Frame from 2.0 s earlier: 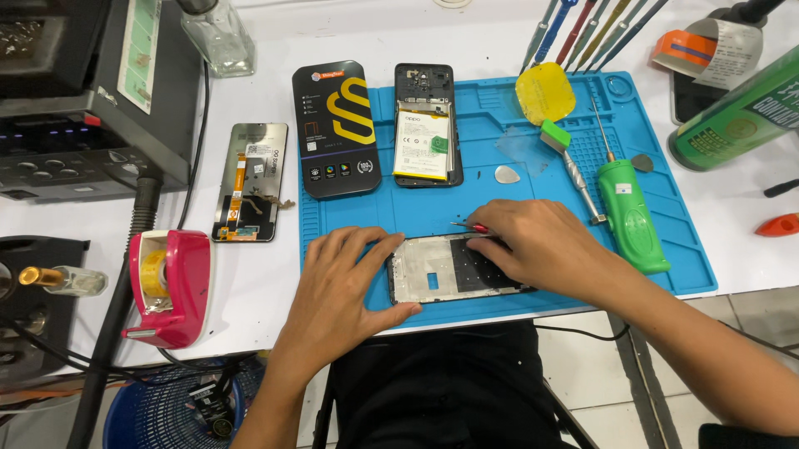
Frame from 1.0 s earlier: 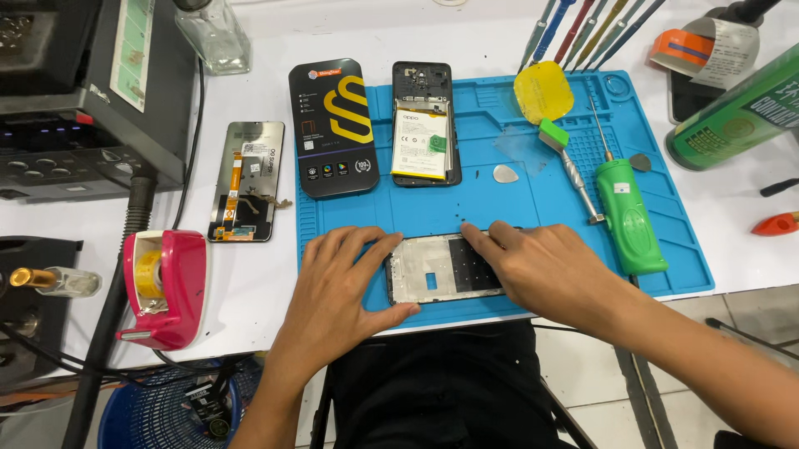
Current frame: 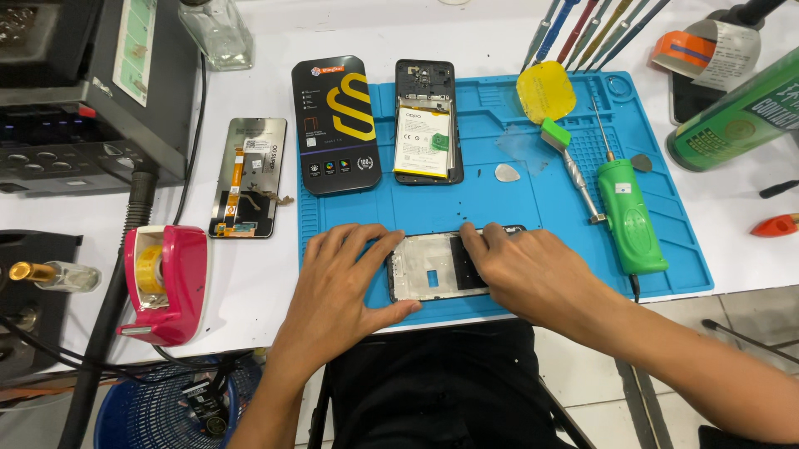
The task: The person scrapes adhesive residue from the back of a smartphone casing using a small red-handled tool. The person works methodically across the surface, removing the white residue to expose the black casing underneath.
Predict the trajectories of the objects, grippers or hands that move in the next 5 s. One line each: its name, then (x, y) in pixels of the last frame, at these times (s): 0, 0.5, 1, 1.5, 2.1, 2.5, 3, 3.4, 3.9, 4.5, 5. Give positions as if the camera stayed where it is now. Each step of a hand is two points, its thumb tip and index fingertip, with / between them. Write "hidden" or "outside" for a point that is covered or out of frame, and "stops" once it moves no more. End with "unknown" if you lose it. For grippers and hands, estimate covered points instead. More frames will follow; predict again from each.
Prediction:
small red-handled screwdriver: hidden hidden hidden hidden hidden hidden hidden (444, 237) (445, 235) (428, 238) (431, 238)
right hand: (501, 255)/(472, 231) (499, 257)/(475, 233) (495, 258)/(470, 224) (490, 258)/(471, 226) (483, 253)/(468, 226) (486, 255)/(473, 239) (479, 255)/(469, 240) (470, 253)/(463, 230) (478, 253)/(461, 225) (452, 246)/(456, 240) (459, 245)/(459, 233)

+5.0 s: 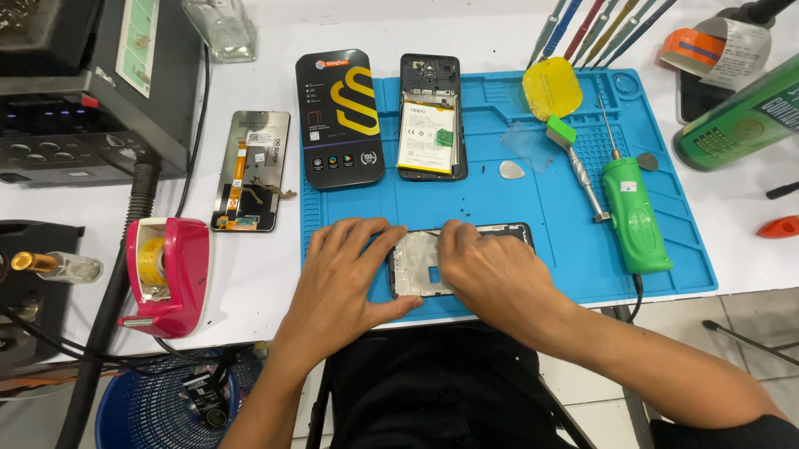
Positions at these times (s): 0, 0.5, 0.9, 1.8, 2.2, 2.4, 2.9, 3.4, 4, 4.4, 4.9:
left hand: (423, 298)/(406, 234) (423, 298)/(407, 233) (424, 296)/(406, 229) (424, 299)/(408, 232) (421, 297)/(403, 226) (422, 299)/(399, 218) stops
right hand: (463, 242)/(463, 230) (452, 245)/(458, 231) (459, 245)/(458, 237) (448, 245)/(449, 238) (502, 252)/(475, 227) (516, 253)/(475, 215) (504, 254)/(476, 221) (500, 251)/(477, 223) (496, 247)/(475, 230) stops

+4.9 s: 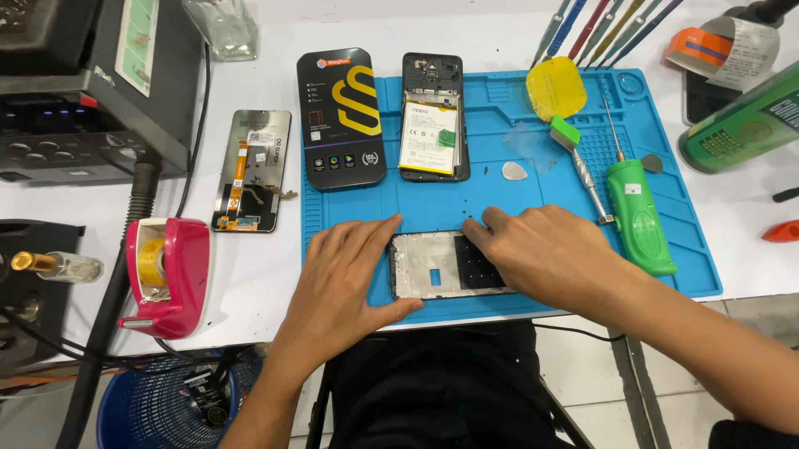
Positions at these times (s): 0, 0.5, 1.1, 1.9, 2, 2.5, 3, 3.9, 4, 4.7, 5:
right hand: (501, 249)/(481, 235) (488, 246)/(475, 242) (484, 245)/(478, 244) (453, 251)/(447, 237) (471, 249)/(459, 237) (444, 252)/(445, 241) (453, 250)/(449, 241) (428, 256)/(427, 240) (441, 250)/(434, 233) (436, 252)/(433, 242) (430, 251)/(426, 237)

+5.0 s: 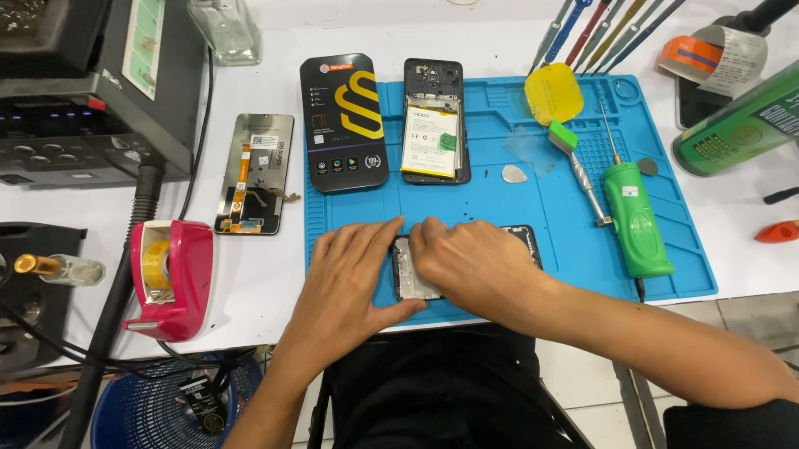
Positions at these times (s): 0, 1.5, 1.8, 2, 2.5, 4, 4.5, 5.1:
small red-handled screwdriver: hidden hidden hidden hidden hidden (436, 223) (459, 207) (448, 234)
left hand: (424, 302)/(401, 221) (422, 302)/(400, 221) (423, 302)/(399, 221) (424, 301)/(400, 221) (423, 303)/(399, 221) (429, 305)/(400, 204) (429, 306)/(402, 205) (438, 307)/(411, 208)
right hand: (432, 252)/(427, 239) (437, 257)/(426, 229) (434, 254)/(430, 242) (432, 255)/(429, 238) (428, 253)/(421, 237) (408, 236)/(422, 234) (443, 220)/(430, 218) (455, 242)/(443, 239)

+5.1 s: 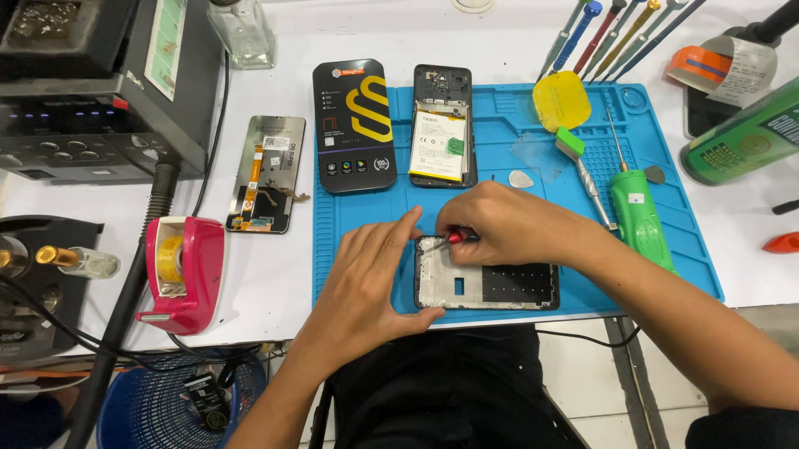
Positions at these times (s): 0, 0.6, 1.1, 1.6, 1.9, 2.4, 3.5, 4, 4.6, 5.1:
silver and black phone casing: (486, 272) (488, 273) (487, 274) (488, 275) (488, 275) (489, 272) (468, 286) (470, 296) (467, 305) (465, 303)
small red-handled screwdriver: (456, 237) (458, 237) (458, 237) (457, 240) (454, 243) (502, 222) (534, 220) (503, 235) (524, 242) (528, 260)
left hand: (444, 308)/(420, 211) (445, 312)/(421, 209) (444, 312)/(420, 208) (444, 313)/(422, 208) (445, 312)/(422, 209) (441, 308)/(419, 206) (444, 258)/(446, 220) (454, 269)/(460, 237) (442, 276)/(444, 236) (443, 273)/(443, 233)
right hand: (462, 245)/(450, 242) (460, 248)/(451, 244) (458, 245)/(450, 246) (458, 248)/(455, 246) (458, 249)/(459, 247) (491, 236)/(478, 236) (514, 227)/(503, 197) (507, 231)/(510, 230) (503, 229)/(501, 230) (508, 244)/(505, 252)

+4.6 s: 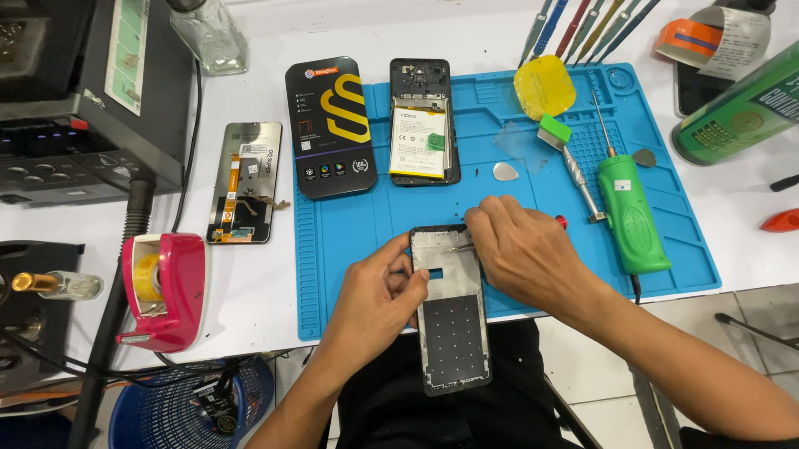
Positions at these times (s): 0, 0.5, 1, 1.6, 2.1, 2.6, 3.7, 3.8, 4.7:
small red-handled screwdriver: (506, 237) (509, 256) (530, 245) (504, 264) (499, 258) hidden hidden hidden hidden
left hand: (422, 278)/(424, 236) (423, 274)/(422, 233) (425, 271)/(419, 217) (445, 264)/(420, 227) (449, 270)/(418, 236) stops
right hand: (483, 225)/(482, 226) (488, 241)/(486, 250) (520, 256)/(517, 224) (493, 266)/(466, 239) (495, 264)/(477, 243) (494, 260)/(480, 241) (495, 242)/(493, 250) stops

